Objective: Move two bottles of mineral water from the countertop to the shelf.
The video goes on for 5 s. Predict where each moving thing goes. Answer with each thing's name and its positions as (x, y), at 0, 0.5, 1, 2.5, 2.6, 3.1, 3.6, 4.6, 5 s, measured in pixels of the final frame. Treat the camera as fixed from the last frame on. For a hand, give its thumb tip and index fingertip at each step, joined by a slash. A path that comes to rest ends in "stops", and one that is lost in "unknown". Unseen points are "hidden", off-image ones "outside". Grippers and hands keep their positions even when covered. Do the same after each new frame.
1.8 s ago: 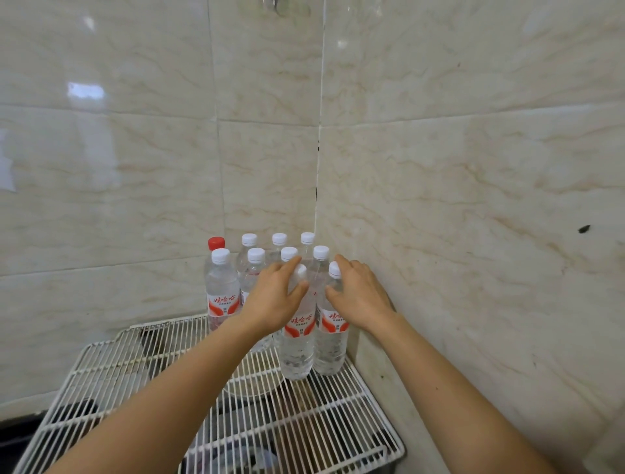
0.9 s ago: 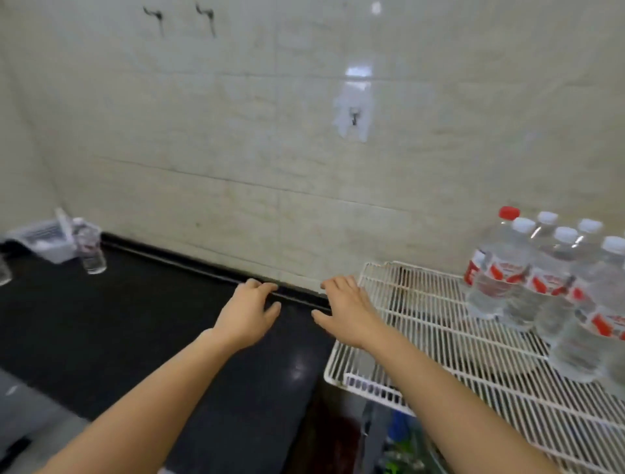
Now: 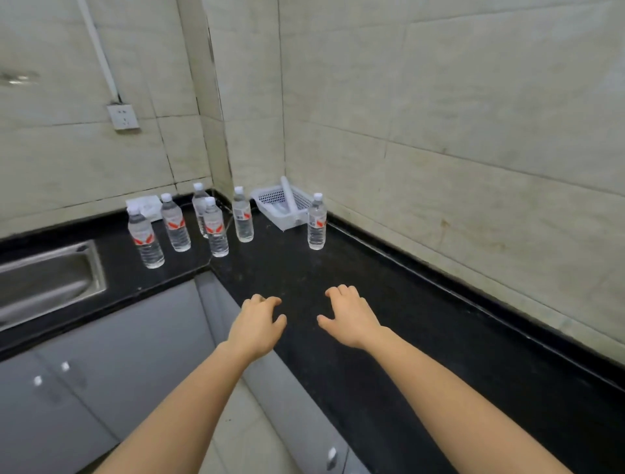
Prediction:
clear water bottle with white cap: (242, 215) (242, 215) (242, 215) (301, 272) (316, 287) (480, 375) outside hidden hidden
clear water bottle with white cap: (316, 222) (316, 222) (316, 222) (341, 288) (359, 306) (575, 433) outside hidden hidden
left hand: (283, 312)/(278, 296) (265, 248)/(262, 242) (255, 208)/(255, 196) (305, 242)/(300, 243) (323, 256)/(318, 257) (524, 338)/(490, 330) unknown
right hand: (318, 313)/(328, 292) (298, 246)/(307, 237) (302, 204)/(315, 196) (337, 256)/(341, 252) (354, 273)/(360, 269) (591, 375)/(613, 384) unknown

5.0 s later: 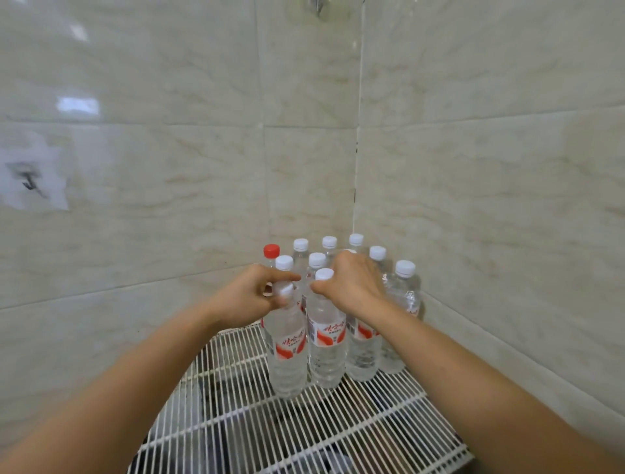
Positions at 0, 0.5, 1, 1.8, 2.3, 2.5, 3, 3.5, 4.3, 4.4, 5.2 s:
clear water bottle with white cap: (286, 342) (289, 340) (290, 336) (291, 336) (292, 328) stops
left hand: (288, 299)/(301, 277) (297, 295)/(299, 270) (296, 294)/(296, 274) (296, 296)/(287, 257) (136, 409)/(137, 385) outside unknown
right hand: (316, 284)/(332, 283) (314, 281)/(333, 279) (319, 283)/(337, 282) (319, 277)/(335, 283) (158, 377)/(169, 362) outside unknown

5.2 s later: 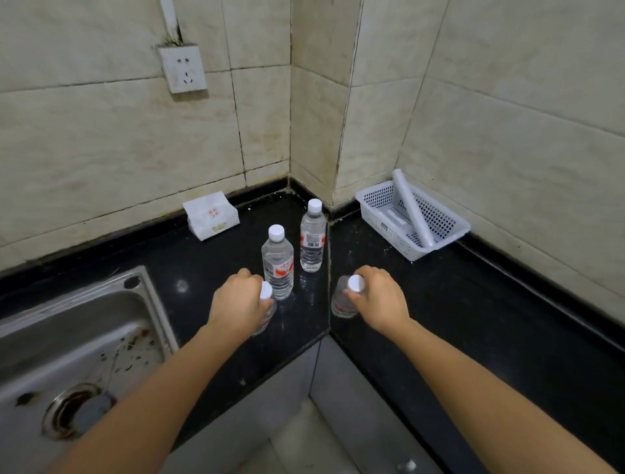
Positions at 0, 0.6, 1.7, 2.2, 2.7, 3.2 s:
clear water bottle with white cap: (262, 309) outside hidden hidden hidden hidden
clear water bottle with white cap: (346, 297) outside hidden hidden hidden hidden
left hand: (271, 293)/(260, 287) outside unknown
right hand: (348, 288)/(355, 278) outside unknown

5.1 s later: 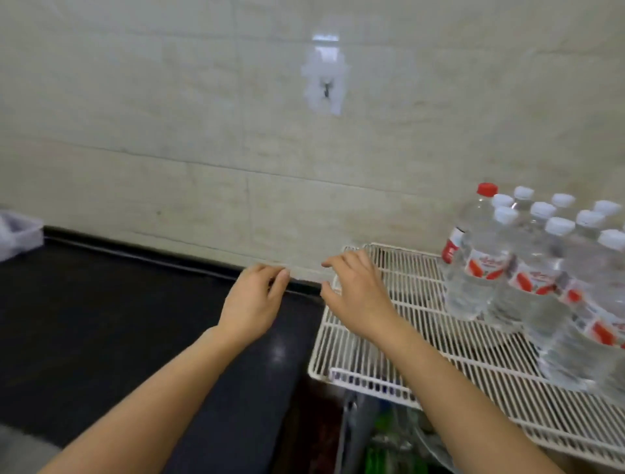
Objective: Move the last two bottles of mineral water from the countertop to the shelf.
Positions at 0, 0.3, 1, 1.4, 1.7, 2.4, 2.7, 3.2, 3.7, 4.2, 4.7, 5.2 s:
clear water bottle with white cap: hidden outside outside outside outside outside outside outside outside (84, 321) (269, 280) (423, 296)
clear water bottle with white cap: hidden outside outside outside outside outside outside outside outside (107, 354) (338, 322) (493, 324)
left hand: (287, 270)/(287, 275) (66, 317)/(80, 316) outside outside outside outside outside outside outside (18, 269)/(28, 266) (262, 215)/(263, 207) (457, 246)/(452, 246)
right hand: (325, 279)/(325, 262) (119, 315)/(130, 292) outside outside outside outside outside outside outside (54, 298)/(55, 288) (316, 235)/(336, 233) (493, 258)/(527, 268)

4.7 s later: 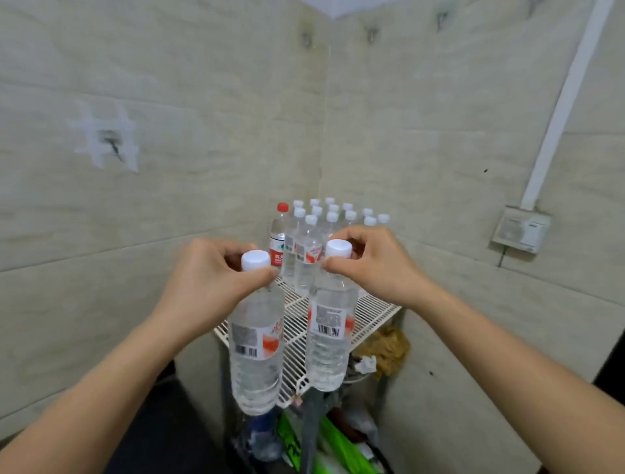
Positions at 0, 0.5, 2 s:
clear water bottle with white cap: (256, 335) (318, 283) (326, 266)
clear water bottle with white cap: (330, 319) (353, 276) (348, 260)
left hand: (277, 271)/(271, 266) (334, 242)/(329, 244) (335, 230)/(332, 223)
right hand: (320, 264)/(326, 258) (349, 240)/(359, 239) (341, 224)/(360, 223)

